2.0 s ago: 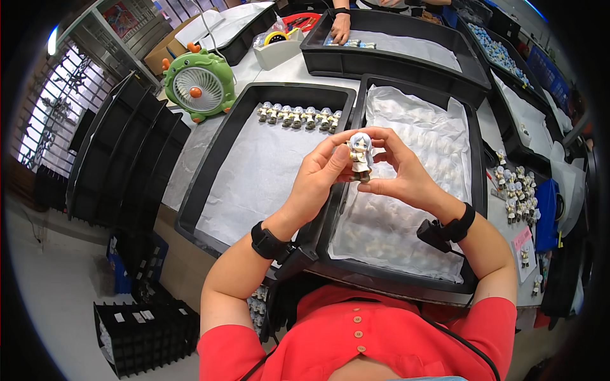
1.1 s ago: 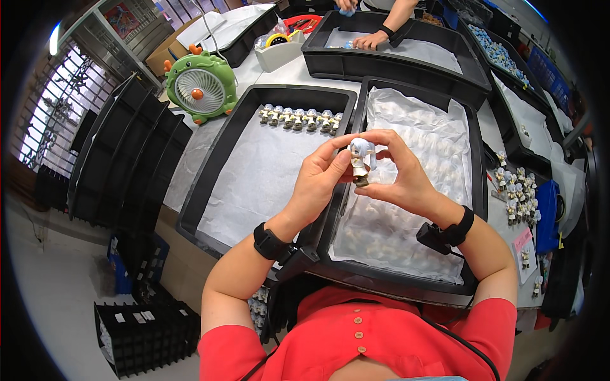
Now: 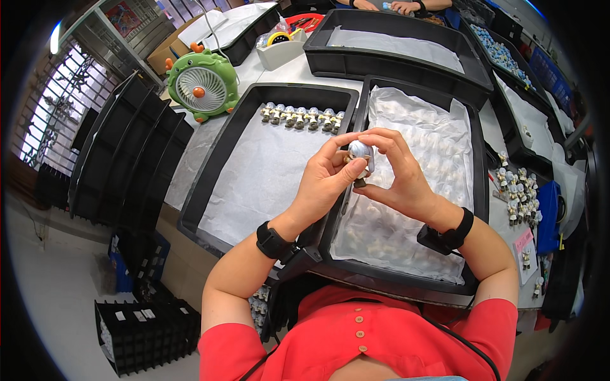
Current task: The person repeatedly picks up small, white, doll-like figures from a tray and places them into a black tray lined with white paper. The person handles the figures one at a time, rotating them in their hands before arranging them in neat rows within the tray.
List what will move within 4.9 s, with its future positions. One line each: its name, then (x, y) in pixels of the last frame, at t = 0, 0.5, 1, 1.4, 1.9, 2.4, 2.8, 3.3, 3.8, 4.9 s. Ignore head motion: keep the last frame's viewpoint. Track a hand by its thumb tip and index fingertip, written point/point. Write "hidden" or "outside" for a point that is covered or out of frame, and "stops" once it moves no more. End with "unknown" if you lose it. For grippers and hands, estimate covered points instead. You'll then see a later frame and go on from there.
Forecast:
left hand: (362, 161)/(362, 135) (362, 160)/(360, 139) (363, 160)/(360, 141) (363, 160)/(360, 141) (359, 160)/(360, 138) (363, 166)/(360, 137) (363, 165)/(362, 141) (350, 152)/(367, 134) (346, 149)/(366, 136) (357, 160)/(357, 136)

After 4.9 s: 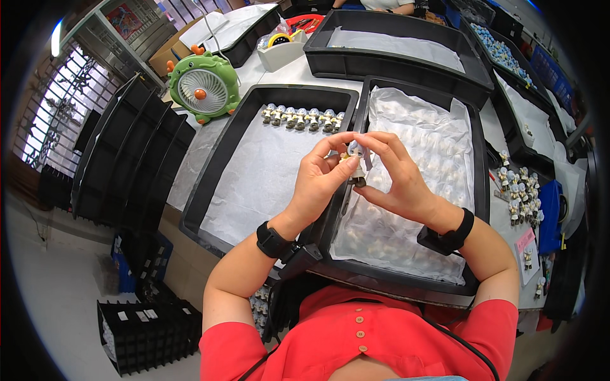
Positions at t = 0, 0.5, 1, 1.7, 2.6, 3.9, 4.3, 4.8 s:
left hand: (355, 161)/(356, 136) (357, 161)/(356, 139) (350, 154)/(355, 137) (343, 147)/(355, 135) (358, 160)/(361, 140) (342, 143)/(372, 150) (356, 155)/(373, 153) (355, 154)/(373, 153)

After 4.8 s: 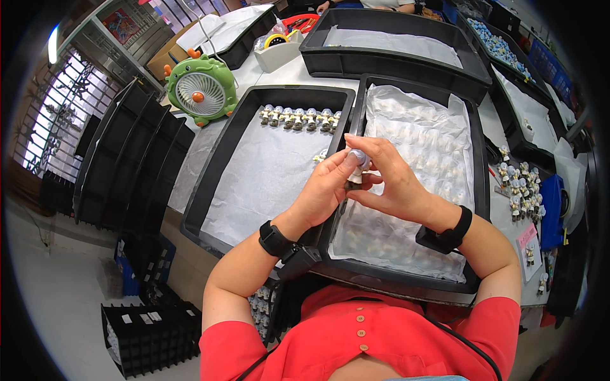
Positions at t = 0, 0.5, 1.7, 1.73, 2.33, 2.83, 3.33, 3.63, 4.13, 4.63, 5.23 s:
white doll figure with silver hair: (356, 168) (355, 166) (356, 161) (355, 161) (297, 133) (307, 150) (314, 157) stops
left hand: (351, 153)/(370, 151) (339, 147)/(366, 148) (343, 150)/(352, 135) (344, 151)/(351, 135) (299, 126)/(296, 117) (312, 152)/(306, 144) (315, 152)/(308, 145) (308, 150)/(303, 145) (305, 152)/(301, 146) (307, 149)/(303, 142) (308, 142)/(304, 133)
right hand: (355, 193)/(349, 139) (359, 190)/(349, 139) (359, 187)/(359, 128) (359, 186)/(359, 127) (367, 172)/(368, 118) (371, 166)/(370, 117) (372, 164)/(365, 126) (361, 197)/(349, 179) (360, 208)/(354, 198) (407, 116)/(405, 116) (389, 138)/(388, 131)

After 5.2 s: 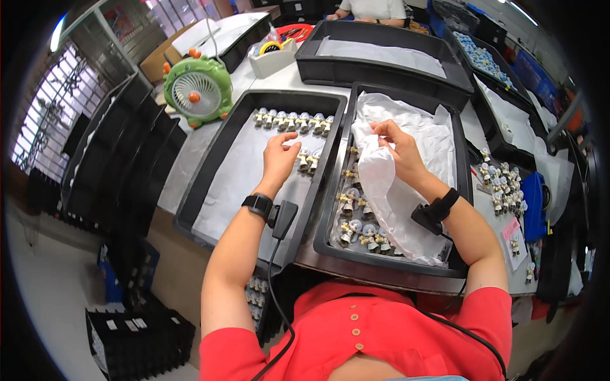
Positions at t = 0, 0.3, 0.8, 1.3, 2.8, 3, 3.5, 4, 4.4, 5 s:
white tissue paper sheet: (400, 181) (400, 175) (389, 172) (383, 147) (538, 133) stops
white doll figure with silver hair: (350, 231) (350, 231) (350, 231) (350, 231) (350, 231) (350, 231) (348, 223) (346, 210) (358, 168) (353, 161)
left hand: (299, 144)/(295, 136) (323, 149)/(312, 112) (342, 136)/(341, 133) (331, 134)/(335, 128) (320, 124)/(322, 119) (323, 123)/(326, 116) (334, 138)/(338, 131) (337, 148)/(342, 141) (352, 169)/(355, 149) (354, 169)/(348, 139)
right hand: (376, 139)/(376, 132) (373, 134)/(370, 128) (344, 157)/(364, 102) (381, 127)/(374, 119) (478, 131)/(481, 114) (407, 166)/(402, 147) (360, 227)/(349, 215) (356, 212)/(346, 194) (363, 172)/(356, 149) (355, 189)/(350, 134)

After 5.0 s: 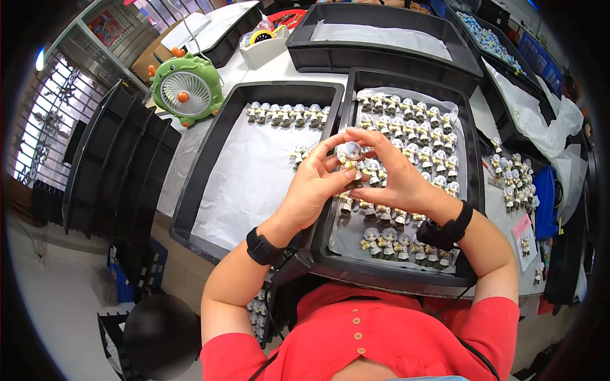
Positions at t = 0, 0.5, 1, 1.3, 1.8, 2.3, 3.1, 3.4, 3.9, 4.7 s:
left hand: (354, 171)/(348, 135) (346, 158)/(352, 132) (337, 154)/(348, 133) (336, 154)/(348, 132) (348, 161)/(356, 142) (348, 157)/(358, 139) (346, 165)/(364, 143) (359, 180)/(361, 142) (342, 158)/(357, 138) (327, 141)/(358, 138)
right hand: (356, 192)/(348, 131) (353, 188)/(356, 118) (355, 185)/(358, 115) (359, 183)/(363, 112) (356, 190)/(350, 130) (353, 194)/(354, 122) (352, 197)/(353, 123) (352, 187)/(354, 126) (351, 192)/(348, 136) (351, 188)/(347, 134)

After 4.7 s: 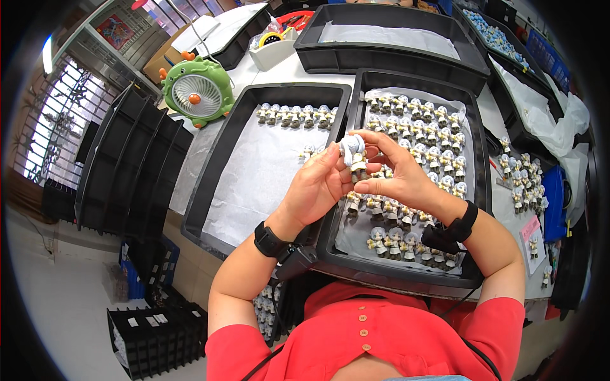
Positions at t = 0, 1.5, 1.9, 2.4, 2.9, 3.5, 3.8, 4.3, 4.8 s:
white doll figure with silver hair: (355, 157) (295, 151) hidden hidden hidden (290, 160) stops
white doll figure with silver hair: (377, 240) (377, 240) (377, 240) (377, 240) (377, 243) (373, 234) (370, 229) (366, 220) (374, 163)
left hand: (332, 142)/(364, 138) (302, 151)/(294, 137) (324, 158)/(322, 142) (319, 155)/(313, 139) (315, 131)/(316, 121) (360, 167)/(367, 151) (362, 172)/(368, 158) (359, 168)/(365, 155) (368, 183)/(363, 139)
right hand: (356, 188)/(353, 135) (368, 169)/(362, 156) (367, 172)/(362, 161) (372, 209)/(363, 193) (390, 255)/(372, 237) (388, 249)/(374, 241) (381, 243)/(371, 239) (376, 231)/(368, 214) (371, 167)/(369, 155)

